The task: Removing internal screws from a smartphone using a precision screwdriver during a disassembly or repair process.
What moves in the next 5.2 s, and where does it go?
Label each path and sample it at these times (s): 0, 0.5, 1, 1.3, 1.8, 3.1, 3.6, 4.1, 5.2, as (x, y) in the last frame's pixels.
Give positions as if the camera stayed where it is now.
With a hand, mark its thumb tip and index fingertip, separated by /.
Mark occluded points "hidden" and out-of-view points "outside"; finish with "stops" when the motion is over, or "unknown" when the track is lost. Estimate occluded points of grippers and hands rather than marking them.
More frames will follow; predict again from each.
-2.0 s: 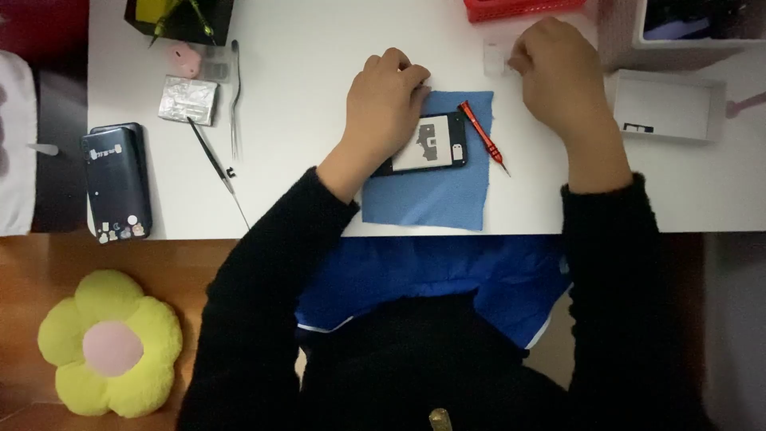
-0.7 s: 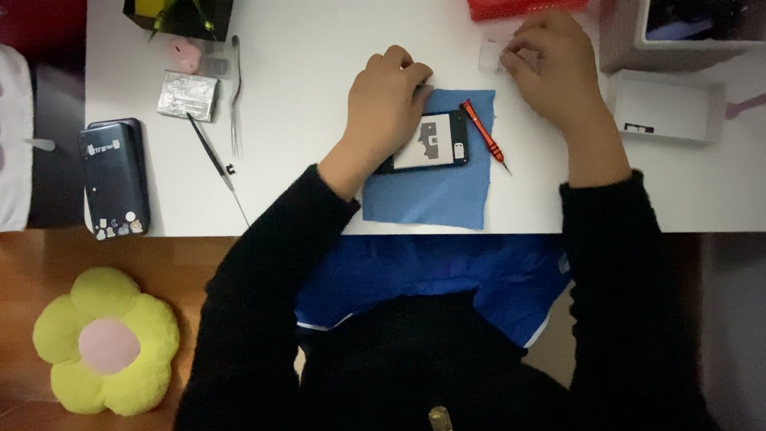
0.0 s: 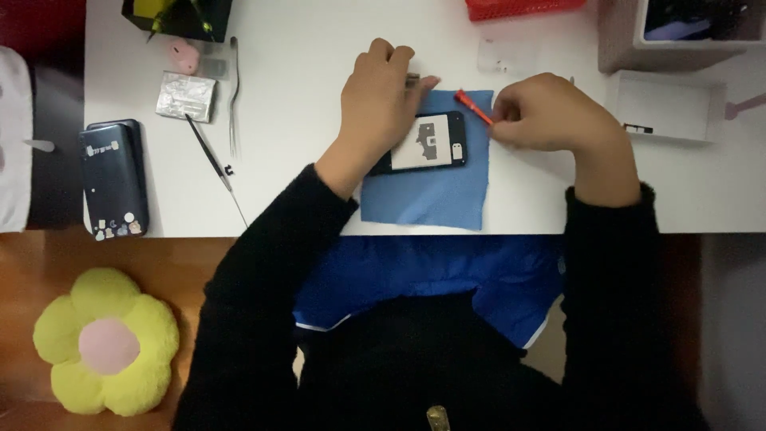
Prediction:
red precision screwdriver: (483, 116) (577, 29) (506, 66) (492, 84) (486, 96) (487, 97) (476, 103) (466, 100) (469, 256)
left hand: (433, 80)/(408, 68) (452, 188)/(461, 114) (460, 162)/(452, 101) (459, 161)/(451, 104) (461, 162)/(450, 105) (460, 163)/(449, 105) (458, 163)/(445, 109) (456, 163)/(459, 91) (457, 141)/(464, 130)
right hand: (493, 131)/(502, 134) (586, 31)/outside (481, 94)/(493, 63) (467, 100)/(481, 87) (460, 118)/(473, 114) (461, 118)/(473, 113) (473, 112)/(458, 91) (460, 121)/(443, 80) (485, 119)/(478, 117)

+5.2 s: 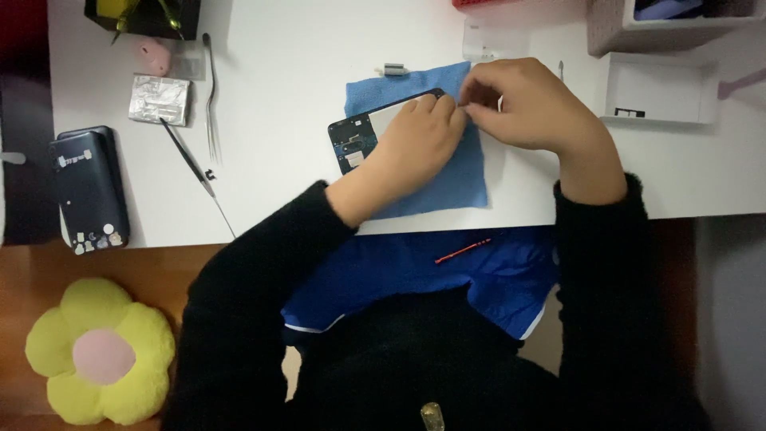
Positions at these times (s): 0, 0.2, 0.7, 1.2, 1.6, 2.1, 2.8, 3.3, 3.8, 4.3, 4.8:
red precision screwdriver: (463, 250) (463, 250) (459, 234) (453, 211) (528, 29) (524, 40) (526, 39) (546, 32) (538, 33) (469, 55) (468, 57)
left hand: (446, 132)/(453, 120) (450, 128)/(450, 131) (444, 134)/(447, 128) (449, 130)/(448, 131) (456, 126)/(449, 122) (459, 137)/(450, 131) (458, 124)/(452, 127) (477, 59)/(476, 45) (449, 27)/(436, 14) (424, 132)/(421, 93) (425, 134)/(420, 97)
right hand: (474, 109)/(466, 107) (473, 86)/(467, 81) (446, 268)/(439, 263) (459, 218)/(455, 221) outside outside/(555, 0) outside outside outside (479, 28)/(489, 21) (476, 29)/(486, 20)

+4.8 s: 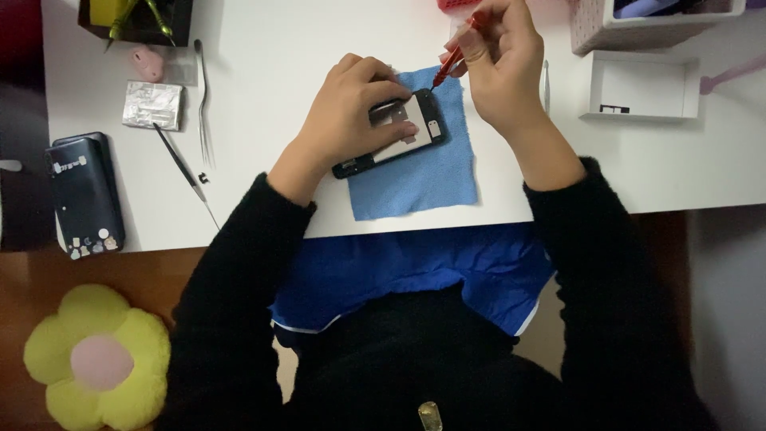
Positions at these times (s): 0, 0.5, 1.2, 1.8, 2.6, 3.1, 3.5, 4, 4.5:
red precision screwdriver: (455, 55) (448, 62) (437, 69) (445, 58) (445, 57) (443, 59) (462, 54) (461, 58) (460, 63)
left hand: (416, 132)/(409, 96) (418, 130)/(415, 99) (411, 87)/(425, 44) (434, 82)/(454, 69) (431, 86)/(444, 79) (445, 84)/(444, 71) (417, 83)/(423, 86) (406, 127)/(422, 96) (416, 86)/(424, 89)
right hand: (461, 28)/(471, 19) (446, 45)/(453, 21) (441, 49)/(428, 22) (432, 51)/(429, 22) (440, 48)/(427, 25) (439, 54)/(424, 28) (474, 24)/(460, 5) (467, 24)/(465, 2) (466, 25)/(463, 6)

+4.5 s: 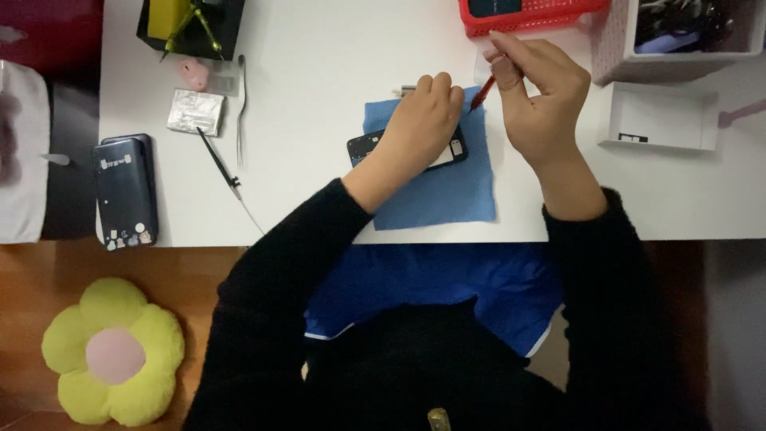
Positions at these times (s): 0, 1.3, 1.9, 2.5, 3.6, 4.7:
red precision screwdriver: (486, 87) (484, 94) (477, 98) (476, 98) (473, 103) (469, 93)
left hand: (440, 106)/(447, 109) (438, 113)/(449, 106) (421, 135)/(440, 119) (418, 140)/(441, 123) (447, 118)/(452, 123) (452, 109)/(453, 116)
right hand: (494, 54)/(491, 38) (489, 58)/(485, 42) (480, 62)/(477, 46) (479, 63)/(476, 45) (475, 65)/(472, 44) (477, 60)/(487, 29)

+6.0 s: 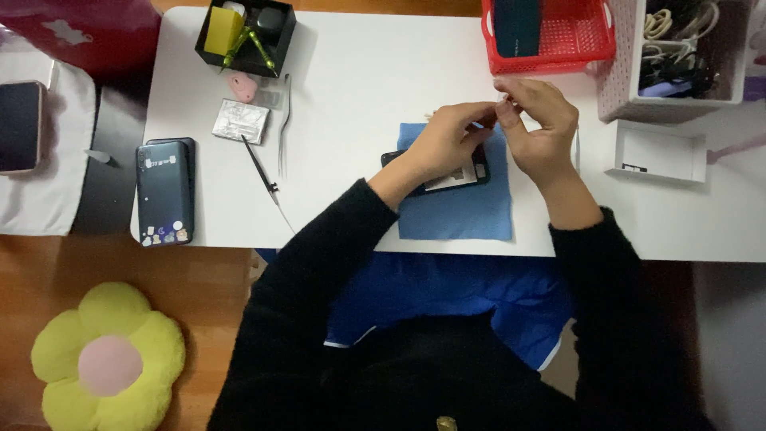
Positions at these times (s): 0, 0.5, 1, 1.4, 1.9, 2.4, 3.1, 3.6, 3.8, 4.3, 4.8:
left hand: (487, 133)/(504, 118) (489, 123)/(505, 106) (496, 130)/(493, 121) (502, 131)/(501, 116) (502, 130)/(497, 128) (501, 131)/(498, 126) (503, 131)/(498, 127) (501, 132)/(496, 128) (502, 134)/(485, 136) (499, 130)/(501, 120) (492, 134)/(497, 122)

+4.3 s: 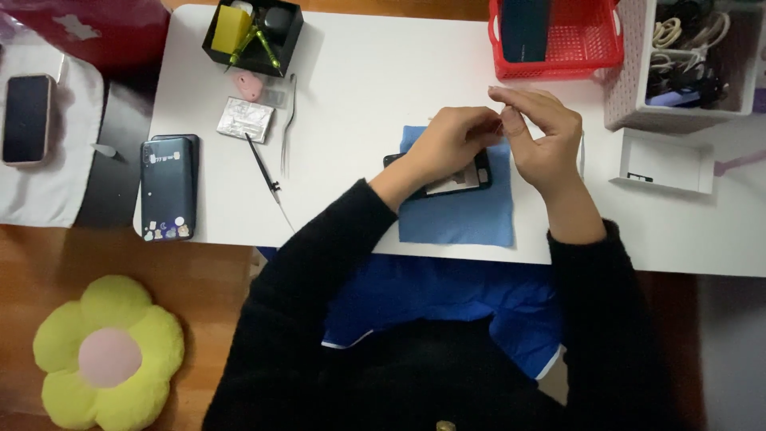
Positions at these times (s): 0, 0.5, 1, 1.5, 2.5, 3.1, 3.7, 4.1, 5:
red precision screwdriver: (499, 126) (497, 123) (497, 122) (496, 127) (516, 123) (516, 130) (511, 190) stops
small silver metal cylinder: hidden hidden hidden hidden hidden (440, 118) (442, 120) (454, 117) (462, 114)
left hand: (500, 137)/(503, 127) (494, 141)/(499, 129) (501, 142)/(498, 122) (500, 146)/(499, 123) (476, 119)/(484, 119) (449, 169)/(474, 144) (425, 122)/(437, 118) (442, 120)/(440, 107) (448, 191)/(436, 149)
right hand: (504, 105)/(493, 91) (504, 107)/(493, 94) (505, 106)/(495, 92) (506, 105)/(493, 92) (525, 97)/(526, 74) (525, 94)/(521, 79) (489, 152)/(489, 143) (489, 155)/(490, 140) (491, 152)/(480, 149)

